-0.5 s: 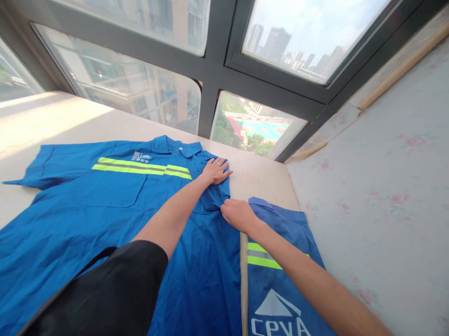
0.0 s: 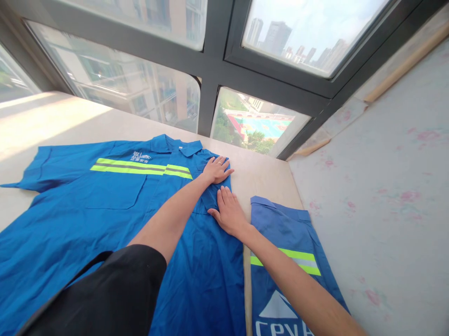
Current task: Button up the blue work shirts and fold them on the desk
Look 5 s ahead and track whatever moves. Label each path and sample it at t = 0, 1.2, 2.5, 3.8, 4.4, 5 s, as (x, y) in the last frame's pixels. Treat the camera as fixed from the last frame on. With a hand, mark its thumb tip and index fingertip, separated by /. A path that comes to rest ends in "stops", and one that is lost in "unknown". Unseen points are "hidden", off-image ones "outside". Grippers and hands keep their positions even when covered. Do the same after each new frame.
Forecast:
bright blue work shirt with reflective stripes: (140, 222) (156, 243) (159, 241) (159, 244) (158, 239) (163, 231)
left hand: (232, 169)/(229, 162) (65, 177)/(57, 177) (20, 169)/(5, 168) (124, 170)/(117, 154) (130, 172)/(125, 160) (114, 144)/(114, 151)
right hand: (208, 209)/(218, 191) (213, 217)/(219, 201) unknown

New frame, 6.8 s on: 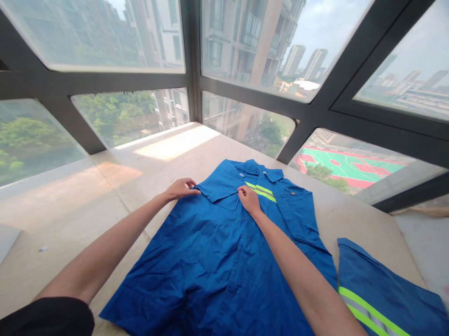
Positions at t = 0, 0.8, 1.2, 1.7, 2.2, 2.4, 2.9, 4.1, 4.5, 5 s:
bright blue work shirt with reflective stripes: (239, 238) (240, 240) (240, 240) (239, 239) (246, 240) (254, 243) stops
left hand: (199, 191)/(196, 187) (190, 187)/(192, 187) (205, 192)/(207, 180) (209, 196)/(206, 184) (215, 197)/(206, 183) (213, 195)/(207, 183) (239, 216)/(236, 197) (246, 220)/(237, 204) (258, 283)/(249, 254) (210, 335)/(219, 302)
right hand: (241, 191)/(236, 192) (233, 194)/(231, 188) (235, 193)/(233, 189) (238, 192)/(234, 187) (239, 198)/(235, 189) (243, 211)/(241, 196) (273, 230)/(282, 216) (267, 235)/(267, 216) (258, 275)/(260, 253) outside/(258, 321)

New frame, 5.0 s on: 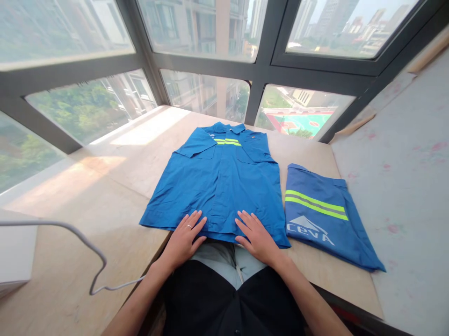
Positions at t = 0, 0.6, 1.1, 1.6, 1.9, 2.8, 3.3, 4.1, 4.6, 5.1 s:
bright blue work shirt with reflective stripes: (221, 177) (218, 176) (214, 181) (213, 179) (212, 178) (196, 183) (207, 190) (212, 176) (215, 176) (217, 173)
left hand: (204, 235)/(207, 219) (198, 227)/(204, 225) (197, 238)/(201, 229) (179, 229)/(189, 227) (174, 223)/(183, 221) (94, 207)/(125, 201) (159, 147)/(170, 151) (194, 139)/(187, 143) (198, 136)/(192, 143) (206, 140)/(203, 138)
right hand: (237, 237)/(233, 221) (246, 226)/(239, 228) (235, 251)/(231, 240) (253, 239)/(239, 232) (267, 228)/(252, 222) (317, 210)/(297, 224) (278, 156)/(289, 166) (251, 140)/(256, 145) (247, 143)/(251, 148) (240, 142)/(242, 141)

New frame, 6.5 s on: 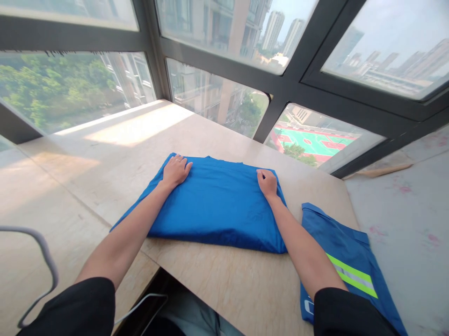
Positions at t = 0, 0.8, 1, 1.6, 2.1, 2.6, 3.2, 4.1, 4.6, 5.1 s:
left hand: (191, 163)/(187, 161) (218, 183)/(214, 173) (212, 181)/(207, 171) (188, 177)/(187, 167) (182, 172)/(183, 163) (183, 173)/(183, 164) (179, 175)/(178, 169) (124, 201)/(117, 201) (128, 198)/(110, 193) (156, 197)/(168, 191)
right hand: (260, 172)/(256, 171) (229, 193)/(225, 187) (244, 193)/(241, 189) (263, 205)/(263, 197) (281, 262)/(279, 230) (299, 260)/(286, 238) (225, 219)/(231, 202) (230, 225)/(234, 208) (160, 197)/(165, 192) (153, 158)/(166, 168)

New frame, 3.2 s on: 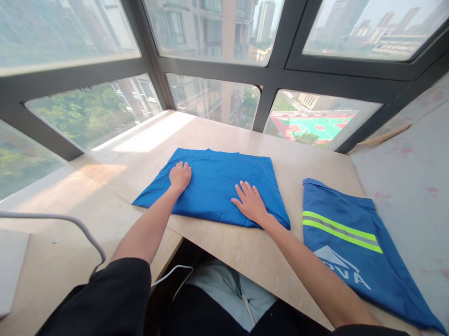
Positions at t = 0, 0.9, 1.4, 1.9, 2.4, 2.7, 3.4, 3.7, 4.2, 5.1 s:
bright blue work shirt with reflective stripes: (216, 185) (218, 189) (215, 188) (217, 190) (225, 191) (228, 191) (244, 180) (251, 190) (252, 188) (256, 190)
left hand: (189, 168)/(187, 164) (149, 192)/(144, 194) (152, 189)/(138, 188) (172, 184)/(181, 179) (193, 192)/(207, 187) (209, 199)/(197, 176) (238, 187)/(249, 181) (272, 222)/(275, 223) (280, 209)/(286, 209) (238, 214)/(233, 194)
right hand: (232, 199)/(235, 185) (237, 204)/(239, 190) (176, 185)/(179, 182) (166, 156)/(178, 164) (188, 167)/(190, 161) (194, 153)/(197, 150) (247, 136)/(252, 135) (269, 169)/(273, 171) (269, 163)/(269, 162) (252, 183)/(255, 172)

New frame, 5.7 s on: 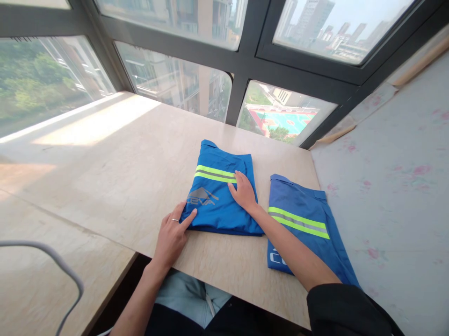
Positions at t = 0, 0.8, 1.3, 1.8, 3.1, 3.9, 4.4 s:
bright blue work shirt with reflective stripes: (222, 190) (215, 213) (217, 217) (219, 219) (220, 214) (222, 214) (224, 217)
left hand: (178, 226)/(196, 210) (193, 166)/(192, 171) (201, 169)/(199, 176) (211, 181)/(205, 178) (205, 167)/(196, 175) (203, 192)/(194, 203) (195, 229)/(193, 232)
right hand: (230, 183)/(232, 174) (222, 202)/(224, 188) (221, 187)/(222, 177) (223, 184)/(224, 174) (236, 182)/(239, 174) stops

